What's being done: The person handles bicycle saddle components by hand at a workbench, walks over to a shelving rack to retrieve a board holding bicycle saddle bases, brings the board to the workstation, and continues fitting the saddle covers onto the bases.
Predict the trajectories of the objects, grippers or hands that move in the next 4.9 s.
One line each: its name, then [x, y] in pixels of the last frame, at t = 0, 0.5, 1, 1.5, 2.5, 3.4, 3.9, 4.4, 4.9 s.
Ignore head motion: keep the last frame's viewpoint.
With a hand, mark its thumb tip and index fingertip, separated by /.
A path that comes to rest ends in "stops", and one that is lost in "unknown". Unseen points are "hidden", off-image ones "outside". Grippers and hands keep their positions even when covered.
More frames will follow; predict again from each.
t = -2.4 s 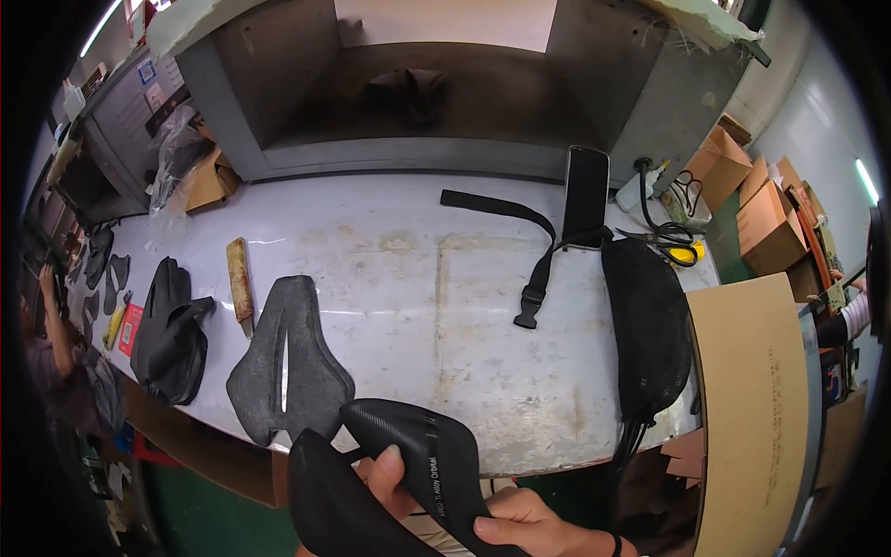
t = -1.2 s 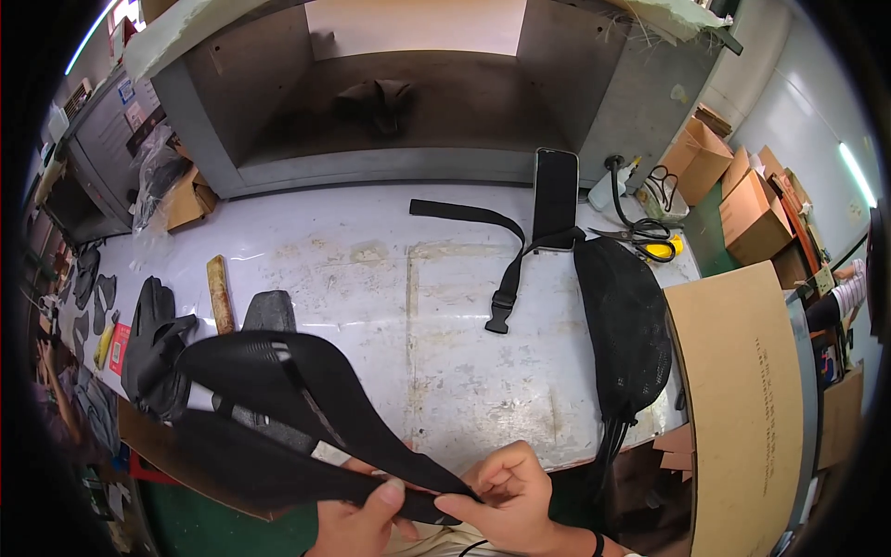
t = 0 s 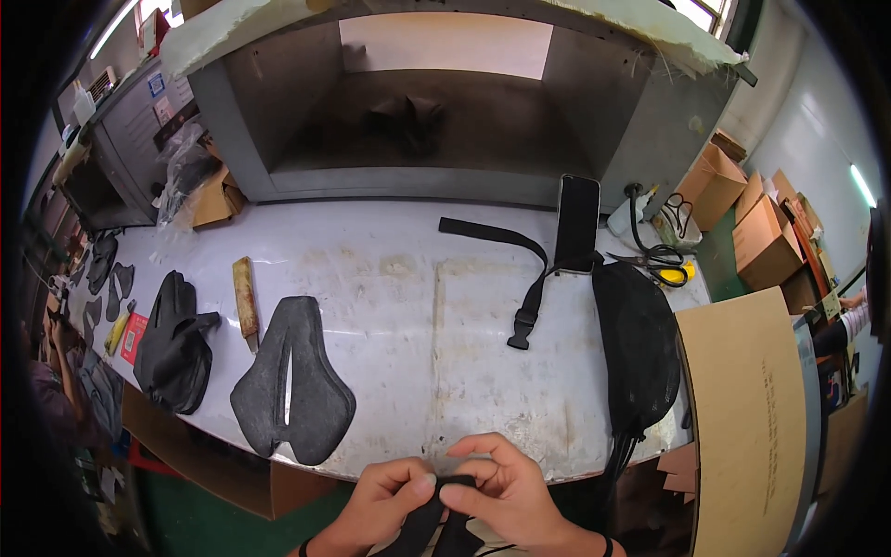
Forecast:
black bicycle saddle with cover: [439, 529] [472, 125] [514, 139] stops
black bicycle saddle with cover: [405, 121] [405, 121] [405, 121] [343, 342] [424, 529] [410, 509] [408, 511] [392, 506] [407, 518]
left hand: [423, 473]/[429, 499] [356, 443]/[353, 452] [400, 443]/[393, 442] [273, 434]/[272, 436] [430, 525]/[417, 513] [405, 489]/[416, 476] [396, 476]/[400, 470] [360, 450]/[367, 431] [367, 470]/[370, 456]
right hand: [447, 491]/[450, 455] [477, 144]/[481, 123] [413, 181]/[420, 145] [360, 299]/[412, 264] [437, 493]/[441, 505] [424, 488]/[433, 496] [415, 506]/[412, 525] [422, 556]/[444, 555] [429, 528]/[431, 531]

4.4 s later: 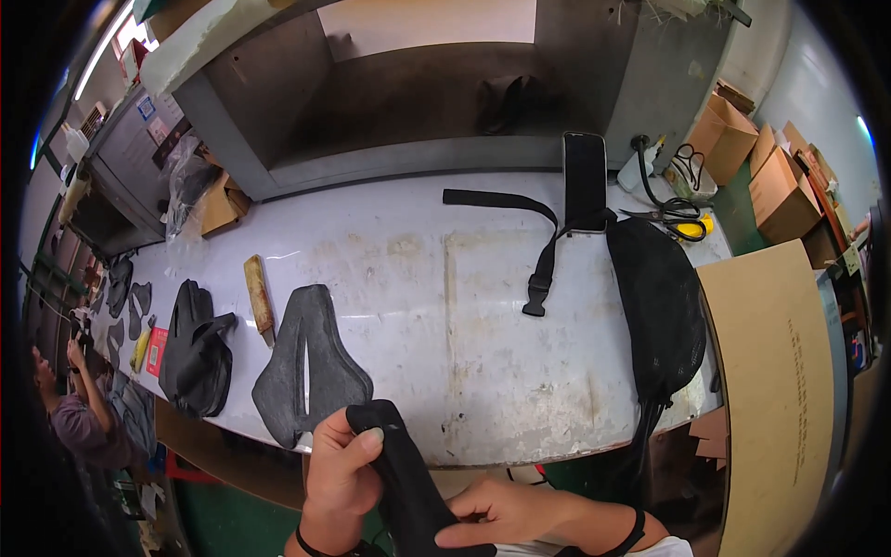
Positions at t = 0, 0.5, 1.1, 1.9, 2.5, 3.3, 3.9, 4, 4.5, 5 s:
black bicycle saddle with cover: [411, 490] [428, 502] [413, 520] [415, 504] [322, 473] [418, 461] [378, 481] [402, 483] [405, 502] [411, 505]
left hand: [372, 434]/[380, 414] [378, 454]/[383, 440] [380, 460]/[387, 476] [429, 472]/[432, 487] [350, 455]/[361, 455] [449, 508]/[462, 488] [473, 498]/[454, 447] [478, 490]/[461, 442] [428, 496]/[426, 473] [435, 499]/[430, 479]
right hand: [443, 540]/[467, 538] [447, 511]/[452, 514] [431, 490]/[422, 483] [462, 458]/[448, 445] [404, 503]/[377, 461] [452, 472]/[424, 435] [466, 469]/[488, 384] [472, 477]/[475, 397] [460, 481]/[477, 485] [462, 473]/[463, 498]

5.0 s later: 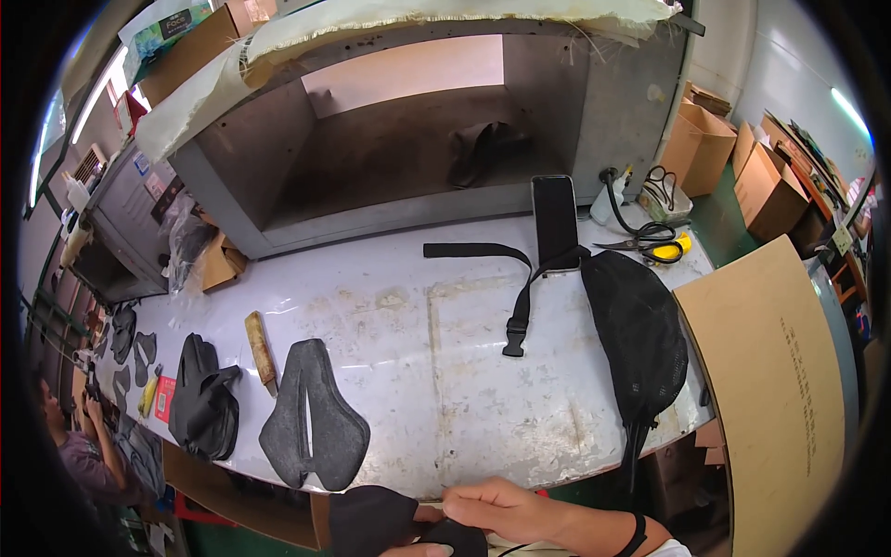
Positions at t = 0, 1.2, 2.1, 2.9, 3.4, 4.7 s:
black bicycle saddle with cover: [404, 528] [399, 503] [403, 472] [510, 483] [480, 503] [458, 520]
left hand: [427, 523]/[424, 507] [380, 492]/[395, 477] [310, 457]/[317, 479] [458, 504]/[437, 499] [447, 486]/[449, 504] [425, 493]/[440, 517]
right hand: [455, 502]/[458, 525] [464, 503]/[460, 518] [464, 478]/[475, 464] [468, 519]/[458, 459] [474, 526]/[463, 478] [463, 516]/[464, 452]

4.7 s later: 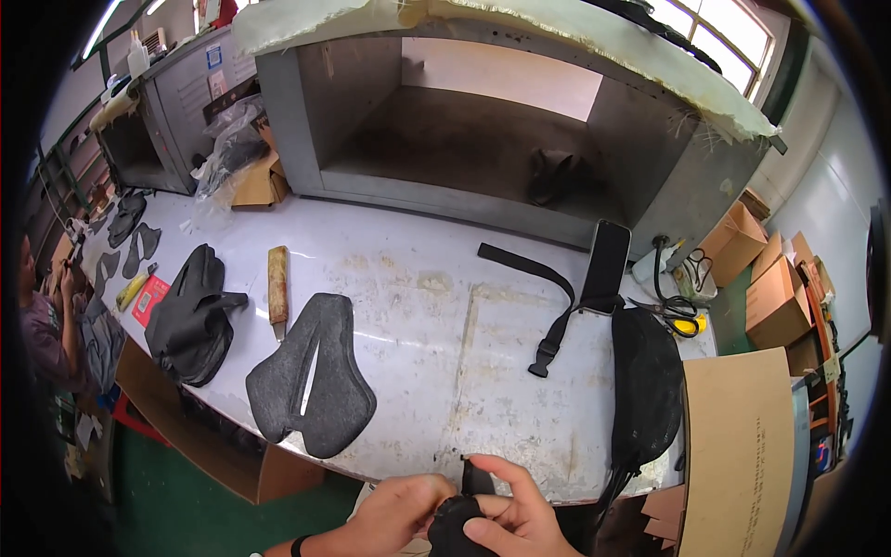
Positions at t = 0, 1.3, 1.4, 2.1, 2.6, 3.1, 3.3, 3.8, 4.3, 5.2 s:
black bicycle saddle with cover: [462, 518] [485, 492] [485, 492] [478, 467] [532, 471] [425, 401] [403, 396] [346, 377] hidden hidden
left hand: [437, 484]/[441, 512] [449, 478]/[454, 503] [446, 477]/[453, 501] [484, 471]/[483, 459] [445, 459]/[463, 498] [391, 474]/[429, 494] [366, 482]/[413, 493] [344, 474]/[400, 486] [365, 480]/[383, 489] [380, 532]/[380, 533]
right hand: [471, 515]/[484, 452] [510, 466]/[537, 407] [509, 465]/[536, 406] [501, 435]/[505, 400] [650, 413]/[594, 407] [441, 504]/[455, 501] [429, 502]/[455, 508] [447, 517]/[447, 487] [292, 539]/[282, 514] [621, 449]/[655, 448]

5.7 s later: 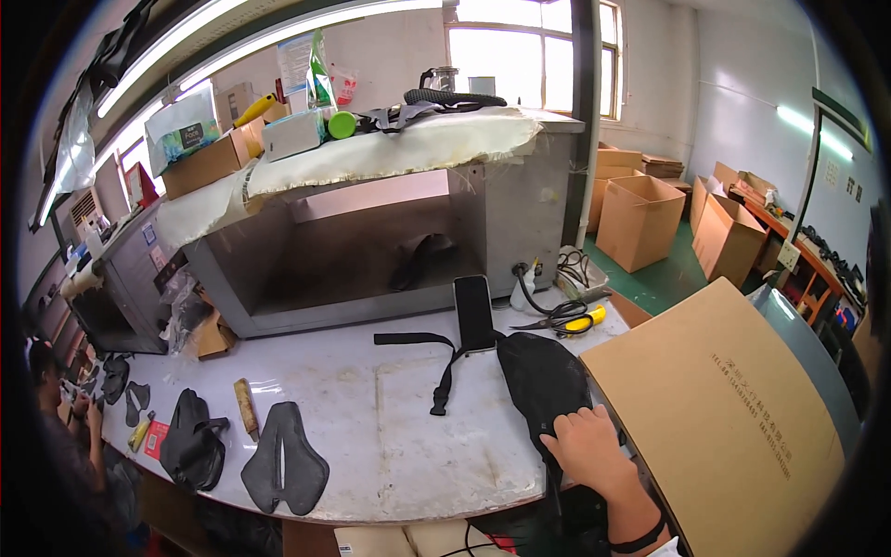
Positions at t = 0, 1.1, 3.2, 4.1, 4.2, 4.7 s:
right hand: [550, 438]/[568, 434] outside unknown

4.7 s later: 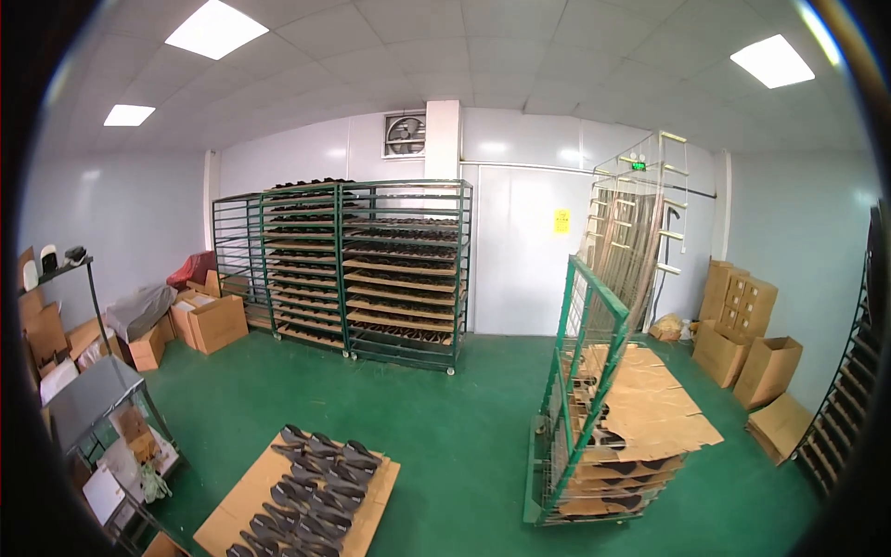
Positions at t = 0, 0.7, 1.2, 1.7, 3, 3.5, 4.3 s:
cardboard board of saddle bases: [404, 231] [404, 231] [404, 231] [404, 231] [412, 235] [408, 238] [363, 250]
left hand: outside [390, 403]/[390, 413] [385, 325]/[385, 333] [362, 299]/[363, 305] [330, 284]/[332, 288] [328, 291]/[331, 295] [373, 300]/[377, 306]
right hand: outside [499, 400]/[500, 404] [475, 411]/[478, 411] [417, 304]/[418, 307] [377, 224]/[379, 227] [363, 224]/[368, 222] [364, 234]/[363, 235]

